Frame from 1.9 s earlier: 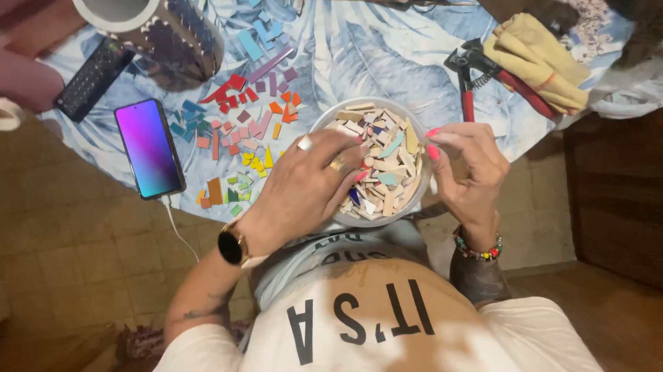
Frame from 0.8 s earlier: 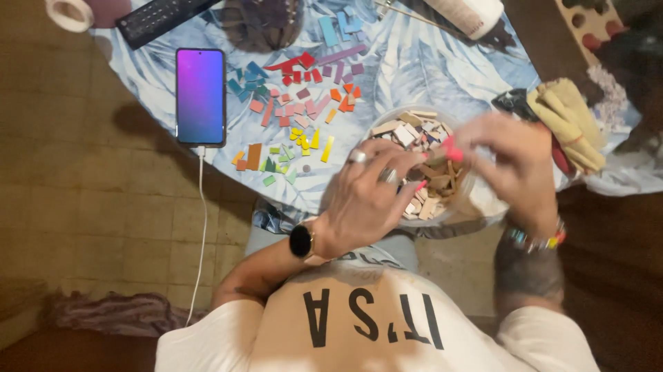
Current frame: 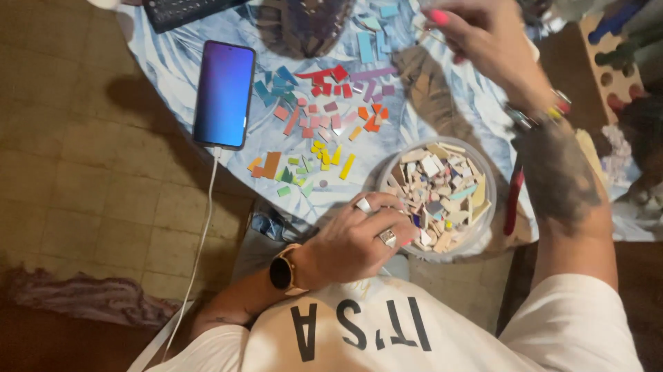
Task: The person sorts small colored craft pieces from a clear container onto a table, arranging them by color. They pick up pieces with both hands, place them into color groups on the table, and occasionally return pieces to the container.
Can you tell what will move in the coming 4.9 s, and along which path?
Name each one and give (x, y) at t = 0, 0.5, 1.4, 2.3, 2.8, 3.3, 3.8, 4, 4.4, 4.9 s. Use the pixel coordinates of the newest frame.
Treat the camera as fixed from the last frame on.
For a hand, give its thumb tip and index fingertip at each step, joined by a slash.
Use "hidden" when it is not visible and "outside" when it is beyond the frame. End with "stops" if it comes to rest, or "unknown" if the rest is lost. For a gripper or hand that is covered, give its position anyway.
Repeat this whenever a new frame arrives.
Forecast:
small pale tile piece: hidden hidden hidden hidden hidden hidden (470, 197) (472, 212) (462, 224) (454, 222)
left hand: (410, 231)/(407, 231) (435, 187)/(461, 174) (450, 222)/(453, 203) (426, 240)/(448, 204) (428, 219)/(441, 209) (429, 215)/(445, 209) (473, 209)/(478, 194) (479, 223)/(487, 207) (474, 238)/(480, 224) (460, 244)/(467, 235)
right hand: (431, 14)/(420, 13) (553, 232)/(549, 227) (469, 180)/(473, 173) (458, 179)/(450, 171) (434, 171)/(438, 166) (440, 178)/(443, 173) (472, 196)/(495, 181) (472, 208)/(493, 192) (450, 231)/(482, 208) (448, 221)/(463, 202)

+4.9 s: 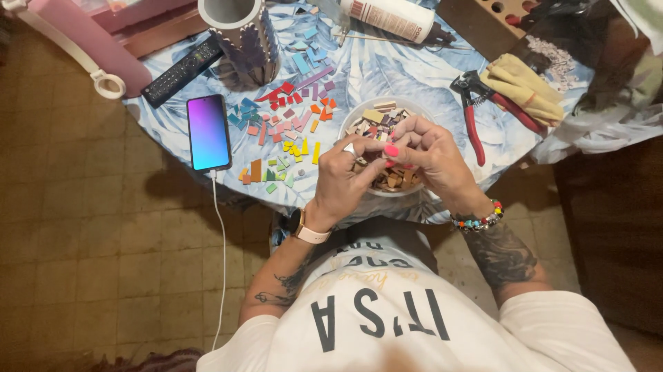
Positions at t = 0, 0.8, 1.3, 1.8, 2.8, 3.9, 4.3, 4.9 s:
small pale tile piece: (384, 147) (383, 106) outside hidden hidden hidden hidden hidden
small dark blue tile piece: hidden hidden hidden hidden hidden hidden (391, 123) (387, 139)
left hand: (387, 157)/(386, 145) (374, 156)/(357, 128) (354, 139)/(337, 144) (335, 132)/(331, 114) (341, 127)/(342, 117) (352, 137)/(349, 128) (391, 141)/(385, 115) (380, 141)/(381, 130)
right hand: (386, 152)/(395, 135) (384, 115)/(390, 96) outside unknown

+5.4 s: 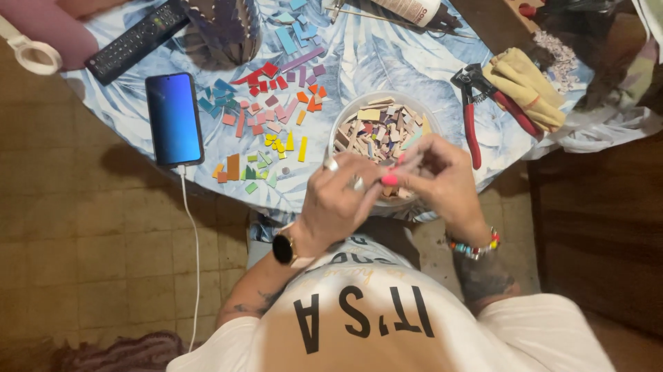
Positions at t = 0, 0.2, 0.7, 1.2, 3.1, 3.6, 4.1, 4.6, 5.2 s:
small dark blue tile piece: (387, 172) (404, 204) (417, 178) (419, 161) hidden hidden hidden hidden hidden
left hand: (388, 179)/(383, 175) (374, 206)/(369, 205) (366, 188)/(360, 181) (364, 185)/(363, 180) (343, 162)/(341, 154) (358, 133)/(358, 121) (347, 133)/(352, 123) (352, 131)/(356, 127) (344, 133)/(352, 131)
right hand: (382, 181)/(398, 163) (398, 208)/(415, 194) (416, 176)/(421, 172) (414, 167)/(422, 157) outside (400, 120)/(396, 115) (387, 147)/(393, 122) (393, 132)/(376, 121) (418, 138)/(408, 135)

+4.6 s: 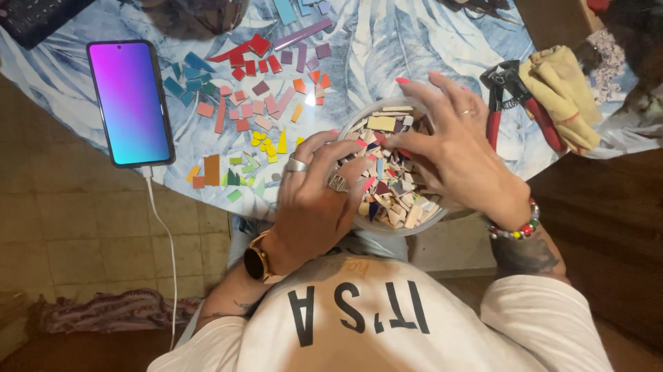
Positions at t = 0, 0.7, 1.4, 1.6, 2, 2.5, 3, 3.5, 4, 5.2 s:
small lime green tile piece: hidden hidden hidden (405, 160) (405, 160) hidden hidden hidden (414, 194) (210, 212)
left hand: (360, 178)/(363, 163) (349, 177)/(357, 167) (349, 181)/(356, 173) (352, 185)/(356, 177) (354, 186)/(358, 176) (348, 182)/(354, 175) (350, 187)/(354, 181) (350, 196)/(356, 186) (392, 205)/(379, 190) (212, 216)/(200, 209)
right hand: (404, 157)/(385, 142) (434, 173)/(423, 168) (420, 172)/(409, 166) (436, 180)/(426, 173) (440, 174)/(433, 160) (432, 173)/(435, 157) (417, 171)/(409, 157) (406, 167)/(413, 156) (421, 191)/(426, 184) (451, 223)/(467, 211)

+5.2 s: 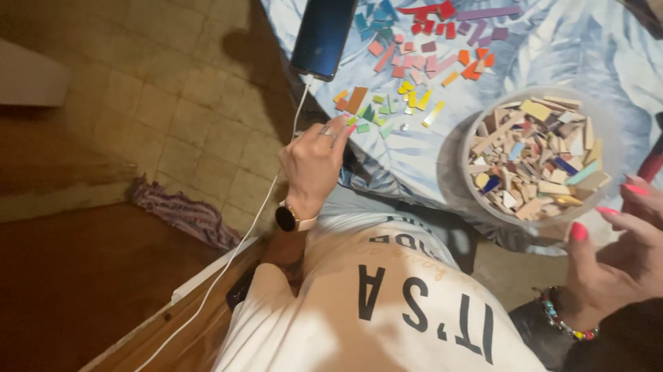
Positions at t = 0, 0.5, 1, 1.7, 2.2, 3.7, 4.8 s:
clear round container of mosaic pieces: (539, 157) (539, 157) (539, 157) (539, 157) (531, 160) (520, 155) (537, 163)
left hand: (351, 126)/(344, 118) (343, 132)/(340, 122) (343, 132)/(337, 134) (427, 157)/(433, 149) (515, 119)/(519, 90) (490, 145)/(496, 105) (506, 146)/(514, 110)
right hand: (582, 216)/(607, 211) (592, 211)/(609, 213) (606, 203)/(618, 205) (625, 179)/(629, 175) outside (536, 134)/(580, 99) (518, 169)/(519, 144)

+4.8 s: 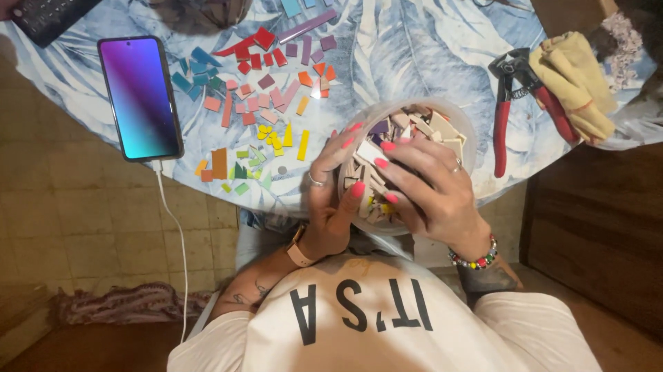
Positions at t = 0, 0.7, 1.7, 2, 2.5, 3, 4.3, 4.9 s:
clear round container of mosaic pieces: (406, 163) (407, 168) (409, 168) (410, 167) (407, 169) (411, 167) (420, 159) (420, 159)
left hand: (360, 185)/(352, 145) (363, 188)/(359, 144) (368, 189)/(359, 150) (363, 188)/(356, 150) (364, 184)/(363, 151) (370, 177)/(366, 137) (108, 267)/(88, 246) outside
right hand: (384, 195)/(377, 166) (403, 166)/(407, 123) (404, 207)/(394, 150) (395, 167)/(388, 127) (378, 120)/(399, 106) (396, 123)/(394, 120) (254, 187)/(259, 184) (403, 285)/(381, 270)

